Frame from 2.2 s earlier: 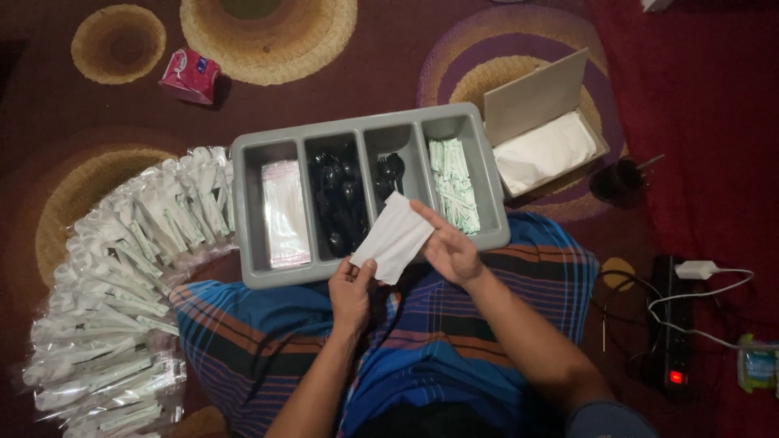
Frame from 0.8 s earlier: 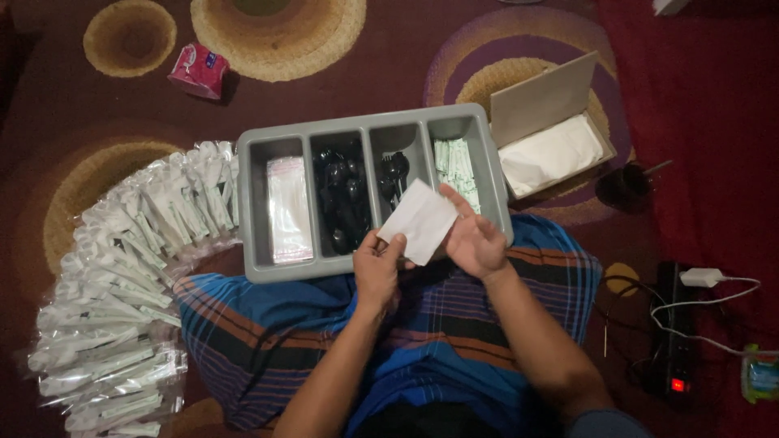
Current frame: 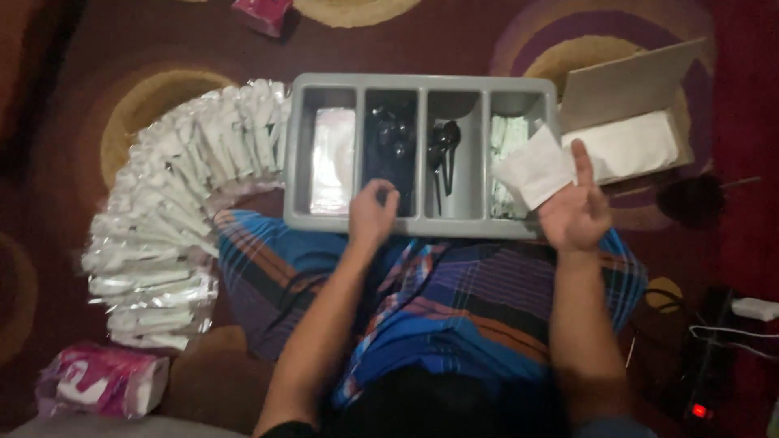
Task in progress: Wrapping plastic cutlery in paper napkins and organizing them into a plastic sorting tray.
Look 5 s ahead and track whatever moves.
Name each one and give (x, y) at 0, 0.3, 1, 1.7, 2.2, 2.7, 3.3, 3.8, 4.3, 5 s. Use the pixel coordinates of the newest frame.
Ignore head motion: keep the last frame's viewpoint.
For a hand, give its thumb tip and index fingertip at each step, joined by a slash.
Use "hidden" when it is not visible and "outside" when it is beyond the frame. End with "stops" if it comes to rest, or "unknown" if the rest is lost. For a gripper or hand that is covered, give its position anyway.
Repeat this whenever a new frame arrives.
white paper napkin: (532, 168) (534, 171) (533, 171) (529, 173) (526, 173) (518, 177) (511, 182) (497, 179) (492, 184) (488, 190)
black plastic spork: hidden hidden hidden (387, 161) (391, 156) (430, 163) (497, 175) (503, 180) (496, 188) (497, 187)
left hand: (395, 195)/(390, 191) (394, 190)/(386, 194) (397, 184)/(389, 191) (392, 182)/(378, 168) (381, 177)/(382, 166) (427, 179)/(425, 170) (479, 197)/(483, 184) (487, 207)/(478, 196) (470, 190)/(452, 168) (486, 210)/(477, 200)
right hand: (596, 190)/(578, 139) (594, 193)/(583, 141) (587, 188)/(571, 138) (584, 185)/(566, 138) (582, 185)/(566, 137) (568, 189)/(554, 141) (553, 195)/(546, 143) (537, 199)/(519, 150) (528, 203)/(507, 157) (528, 204)/(507, 161)

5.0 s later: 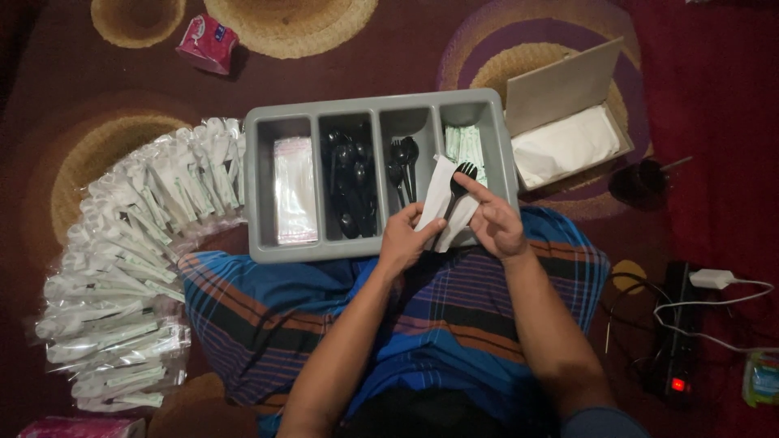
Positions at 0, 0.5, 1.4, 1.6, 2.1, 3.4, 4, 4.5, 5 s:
left hand: (447, 222)/(437, 212) (446, 229)/(436, 214) (441, 222)/(418, 198) (449, 219)/(438, 205) (441, 222)/(433, 211) (415, 211)/(402, 195) (443, 216)/(419, 192) (444, 231)/(431, 213) (439, 234)/(429, 216)
right hand: (484, 211)/(459, 172) (485, 210)/(462, 165) (489, 201)/(468, 158) (486, 200)/(462, 148) (486, 203)/(465, 151) (489, 202)/(465, 162) stops

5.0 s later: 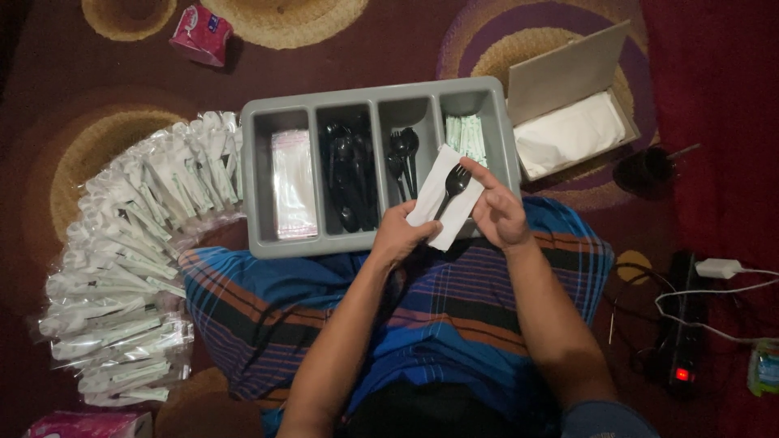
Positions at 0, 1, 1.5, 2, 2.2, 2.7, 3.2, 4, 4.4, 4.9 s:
white paper napkin: (444, 198) (450, 199) (451, 198) (453, 200) (453, 198) (453, 195) (453, 195) (458, 194) (447, 200) (460, 190)
left hand: (441, 227)/(431, 209) (439, 238)/(432, 224) (439, 241)/(433, 229) (439, 242)/(435, 228) (440, 242)/(436, 227) stops
right hand: (489, 195)/(464, 152) (494, 193)/(470, 154) (495, 193)/(472, 153) (498, 189)/(474, 150) (498, 189)/(476, 149) (499, 188)/(476, 148) (499, 189)/(478, 150) (487, 198)/(477, 154) (451, 218)/(447, 188) (489, 193)/(487, 144)

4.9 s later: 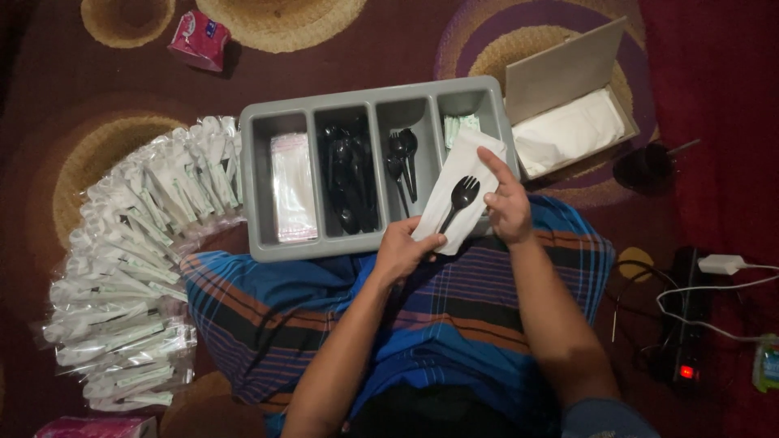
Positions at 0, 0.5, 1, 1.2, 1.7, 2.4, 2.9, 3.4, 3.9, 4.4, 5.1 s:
white paper napkin: (460, 192) (445, 203) (435, 192) (426, 188) (442, 192) (444, 194) (443, 195) (431, 202) stops
black plastic spork: (454, 211) (444, 210) (432, 203) (425, 200) (440, 204) (440, 207) (439, 208) (434, 217) stops
left hand: (444, 239)/(437, 223) (439, 234)/(432, 221) (431, 220)/(422, 216) (428, 215)/(419, 214) (443, 224)/(437, 222) (443, 224)/(438, 221) (444, 225)/(438, 222) (424, 198)/(403, 175) (415, 200)/(410, 189) (425, 200)/(424, 192) (406, 198)/(405, 183)
right hand: (489, 194)/(486, 146) (457, 220)/(453, 186) (453, 225)/(445, 214) (473, 211)/(471, 223) (456, 188)/(449, 180) (437, 195)/(441, 184) (435, 199)/(440, 189) (428, 209)/(438, 214) (422, 213)/(438, 221) (422, 215)/(437, 225) (423, 213)/(428, 217)

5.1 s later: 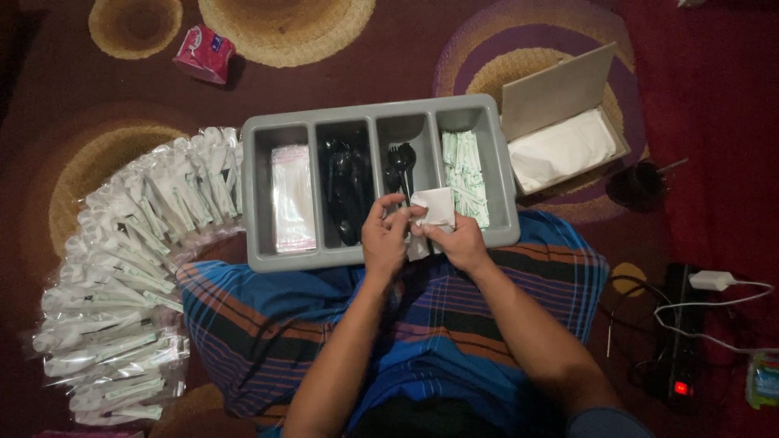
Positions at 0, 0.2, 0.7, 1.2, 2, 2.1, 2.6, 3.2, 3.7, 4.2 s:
white paper napkin: (430, 218) (431, 215) (435, 213) (433, 216) (439, 226) (439, 228) (436, 224) (436, 235) (426, 225) (416, 223)
left hand: (403, 212)/(402, 198) (398, 206)/(396, 195) (418, 196)/(421, 189) (430, 205)/(424, 196) (431, 219)/(430, 213) (431, 218)/(431, 212) (433, 216)/(429, 200) (436, 223)/(428, 203) (421, 209)/(414, 201) (406, 206)/(405, 200)
right hand: (420, 227)/(424, 231) (426, 222)/(437, 227) (426, 216)/(435, 215) (422, 226)/(433, 232) (443, 216)/(437, 210) (440, 211)/(437, 212) (439, 214)/(452, 207) (439, 214)/(433, 207) (426, 227)/(420, 209) (420, 237)/(415, 234)

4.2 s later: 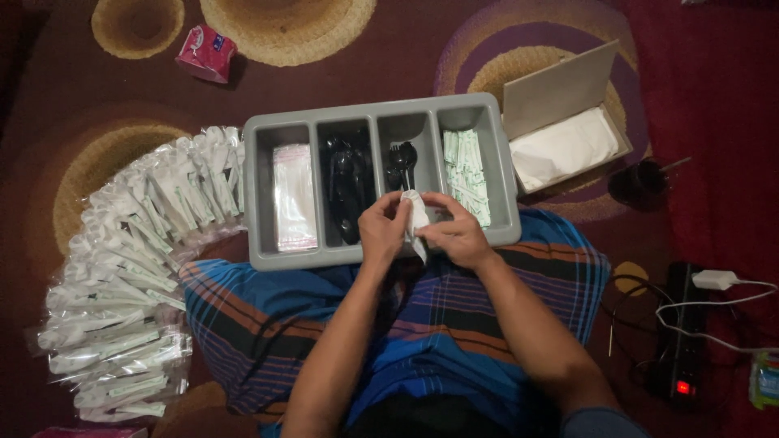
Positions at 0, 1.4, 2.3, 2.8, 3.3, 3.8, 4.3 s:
white paper napkin: (416, 220) (437, 225) (437, 230) (432, 228) (431, 219) (438, 212) (436, 212)
black plastic spork: (417, 226) (434, 227) (432, 230) (427, 226) (427, 217) (433, 212) (433, 211)
left hand: (407, 203)/(406, 197) (437, 222)/(433, 210) (430, 227)/(428, 219) (418, 232)/(417, 217) (407, 215)/(406, 206) (413, 213)/(409, 217) (410, 216)/(404, 221)
right hand: (420, 234)/(416, 231) (433, 220)/(438, 213) (440, 226)/(441, 214) (450, 219)/(451, 210) (457, 210)/(459, 203) (458, 203)/(463, 199) (461, 202)/(466, 195)

